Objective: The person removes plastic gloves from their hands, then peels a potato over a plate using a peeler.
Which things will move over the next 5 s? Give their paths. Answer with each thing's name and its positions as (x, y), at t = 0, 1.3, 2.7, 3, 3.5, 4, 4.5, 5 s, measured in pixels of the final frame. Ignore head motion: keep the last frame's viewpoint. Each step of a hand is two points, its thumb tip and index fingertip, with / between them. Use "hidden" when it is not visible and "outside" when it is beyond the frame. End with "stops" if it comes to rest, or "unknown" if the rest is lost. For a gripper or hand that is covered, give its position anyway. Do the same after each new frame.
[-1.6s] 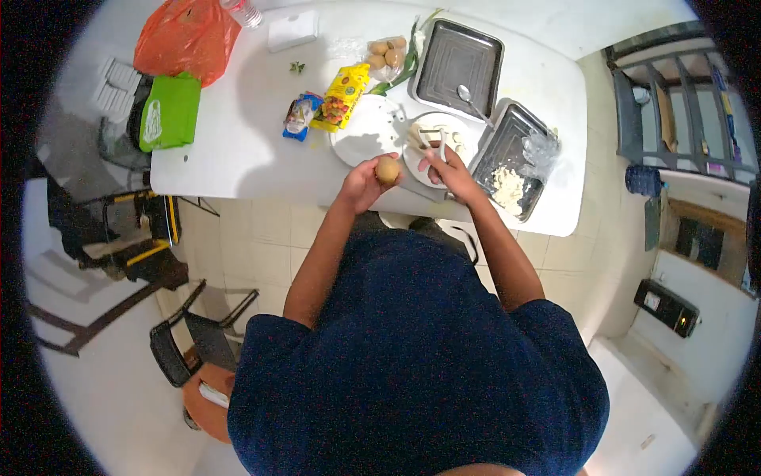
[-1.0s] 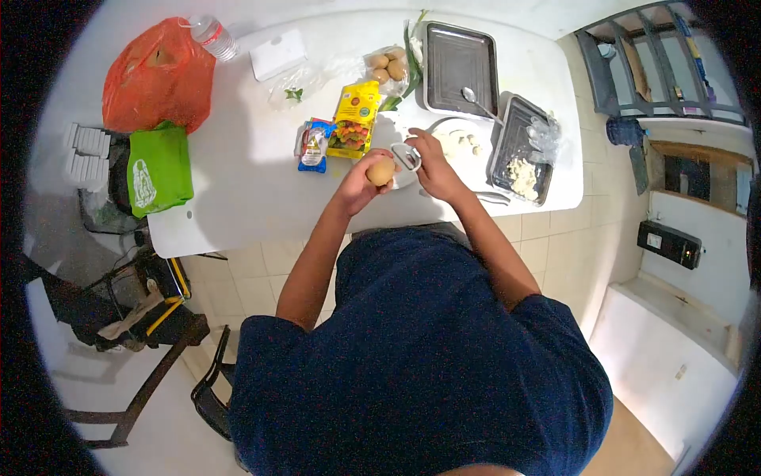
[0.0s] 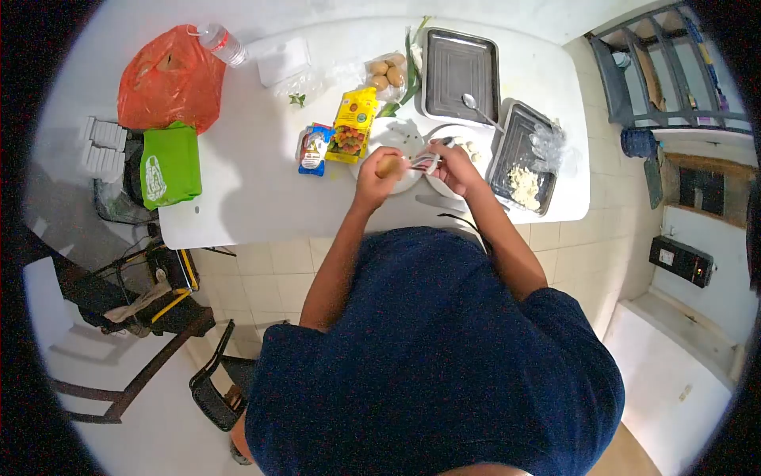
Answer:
white Y-shaped peeler: (421, 163) (399, 145) (395, 152) (395, 151) stops
left hand: (405, 164)/(402, 158) (347, 149)/(384, 153) (349, 154)/(384, 165) (350, 153)/(385, 165) (352, 152)/(386, 170) (357, 152)/(387, 168) (355, 153)/(384, 169) (366, 150)/(390, 172)
right hand: (431, 146)/(428, 145) (389, 158)/(398, 144) (385, 160)/(388, 156) stops

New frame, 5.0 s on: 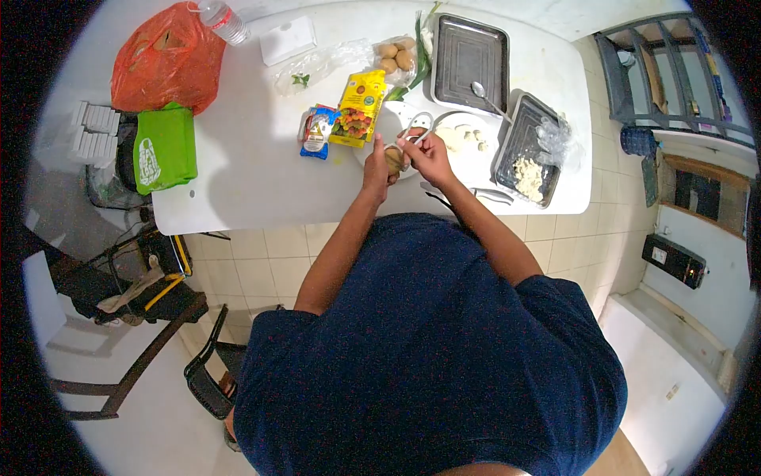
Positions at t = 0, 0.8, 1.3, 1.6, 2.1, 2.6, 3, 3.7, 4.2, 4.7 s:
small potato: (394, 158) (392, 161) (390, 163) (389, 162) (391, 162) (389, 163) (389, 165) (376, 163) (380, 155) (380, 154)
white Y-shaped peeler: (411, 134) (412, 134) (411, 135) (411, 133) (413, 133) (413, 132) (413, 132) (420, 131) (425, 127) (428, 135)
left hand: (375, 135)/(399, 158) (375, 137)/(394, 156) (373, 141)/(393, 152) (370, 141)/(390, 153) (376, 141)/(395, 155) (376, 141)/(394, 154) (378, 143)/(397, 156) (369, 143)/(373, 141) (369, 140)/(386, 141) (367, 138)/(386, 139)
right hand: (400, 144)/(404, 140) (402, 143)/(406, 138) (404, 139)/(407, 138) (402, 138)/(405, 137) (406, 136)/(408, 135) (404, 134)/(407, 134) (405, 135)/(407, 134) (416, 135)/(413, 129) (422, 128)/(418, 128) (429, 149)/(425, 118)

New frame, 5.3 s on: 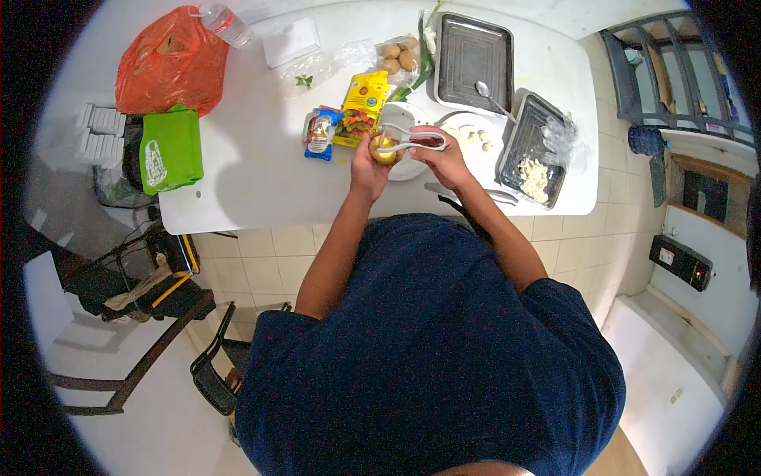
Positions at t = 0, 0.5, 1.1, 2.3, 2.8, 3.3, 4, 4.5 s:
white Y-shaped peeler: (409, 140) (409, 143) (412, 151) (402, 145) (401, 146) (400, 148) stops
right hand: (412, 155)/(413, 132) (414, 153)/(417, 140) (418, 150)/(414, 138) (402, 158)/(406, 131) (400, 157)/(403, 131) (400, 159)/(403, 135) (398, 162)/(404, 141) (398, 164)/(403, 142)

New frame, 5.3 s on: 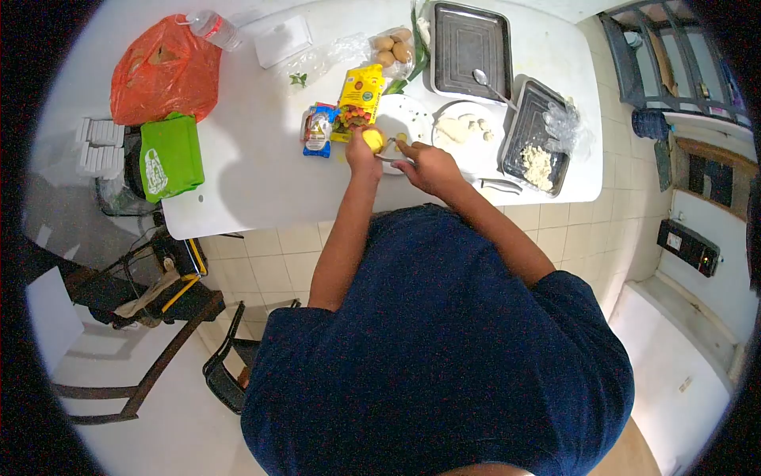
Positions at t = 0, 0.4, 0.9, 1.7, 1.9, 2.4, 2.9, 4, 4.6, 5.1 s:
small potato: (373, 140) (364, 130) (376, 131) (372, 137) (374, 137) (365, 124) (365, 125) (375, 135) (375, 130) (361, 124)
white Y-shaped peeler: (398, 152) (398, 146) (393, 139) (394, 134) (390, 136) (399, 129) (399, 134) (403, 145) (393, 140) (416, 149)
left hand: (356, 128)/(371, 126) (343, 114)/(359, 112) (355, 115)/(373, 117) (352, 115)/(370, 118) (358, 113)/(374, 116) (344, 105)/(363, 104) (348, 113)/(361, 104) (353, 124)/(369, 118) (353, 118)/(371, 111) (342, 114)/(356, 108)
right hand: (398, 167)/(401, 143) (400, 159)/(404, 133) (395, 151)/(398, 126) (394, 147)/(397, 120) (392, 148)/(395, 122) (399, 142)/(403, 118) (392, 150)/(403, 120) (398, 158)/(402, 122) (390, 155)/(395, 117) (408, 159)/(415, 126)

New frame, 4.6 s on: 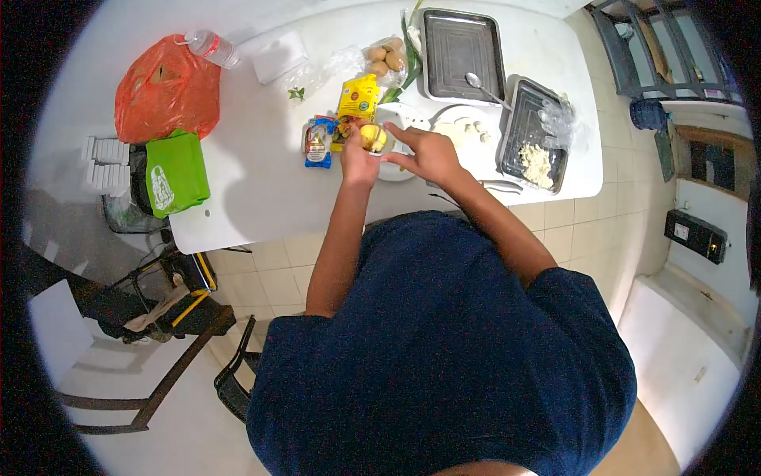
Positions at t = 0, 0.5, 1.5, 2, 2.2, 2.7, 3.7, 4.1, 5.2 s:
small potato: (372, 138) (358, 133) (373, 137) (368, 135) (370, 136) (366, 141) (381, 141) (368, 142) (377, 143)
white Y-shaped peeler: (389, 145) (412, 154) (396, 142) (405, 148) (395, 134) (398, 135) (397, 137) (406, 137) (398, 143)
left hand: (350, 127)/(367, 120) (339, 124)/(352, 117) (347, 124)/(371, 124) (351, 122)/(357, 118) (356, 122)/(363, 120) (346, 125)/(360, 121) (369, 127)/(382, 129) (360, 125)/(371, 129) (371, 131)/(376, 130)
right hand: (386, 161)/(389, 124) (406, 164)/(411, 132) (390, 157)/(399, 125) (398, 159)/(406, 128) (391, 149)/(400, 118) (395, 150)/(402, 122) (392, 156)/(397, 117) (401, 156)/(408, 122) (391, 161)/(398, 125)

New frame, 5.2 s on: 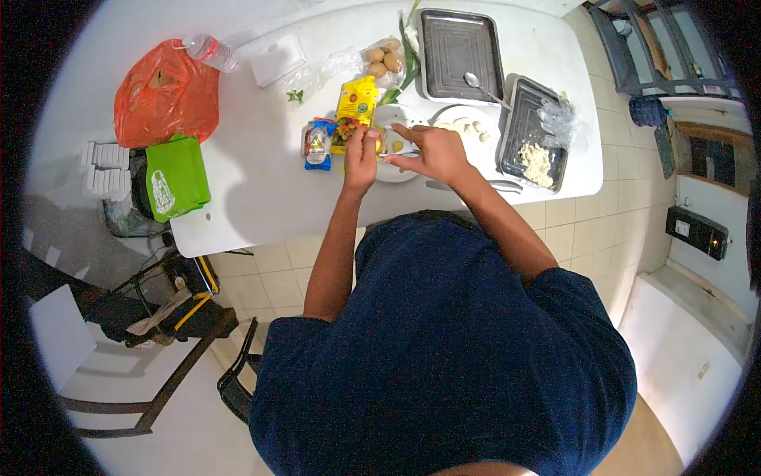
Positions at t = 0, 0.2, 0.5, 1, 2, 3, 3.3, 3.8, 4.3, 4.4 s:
small potato: (376, 145) (376, 146) (360, 133) (366, 132) (373, 129) (369, 128) (364, 117) (371, 131) (367, 135) (366, 137)
white Y-shaped peeler: (397, 145) (399, 147) (405, 146) (401, 137) (390, 130) (391, 130) (397, 134) (388, 132) (387, 138) (390, 139)
left hand: (370, 134)/(375, 132) (368, 134)/(374, 134) (346, 118)/(359, 121) (347, 120)/(365, 120) (357, 116)/(370, 116) (351, 114)/(365, 113) (341, 104)/(360, 101) (355, 120)/(364, 118) (347, 126)/(352, 123) (348, 127)/(352, 123)
right hand: (390, 163)/(397, 127) (394, 165)/(401, 129) (397, 161)/(407, 132) (393, 153)/(405, 119) (384, 147)/(395, 108) (384, 148)/(396, 110) (388, 150)/(405, 120) (382, 152)/(392, 110) (380, 157)/(390, 116) (383, 159)/(393, 118)

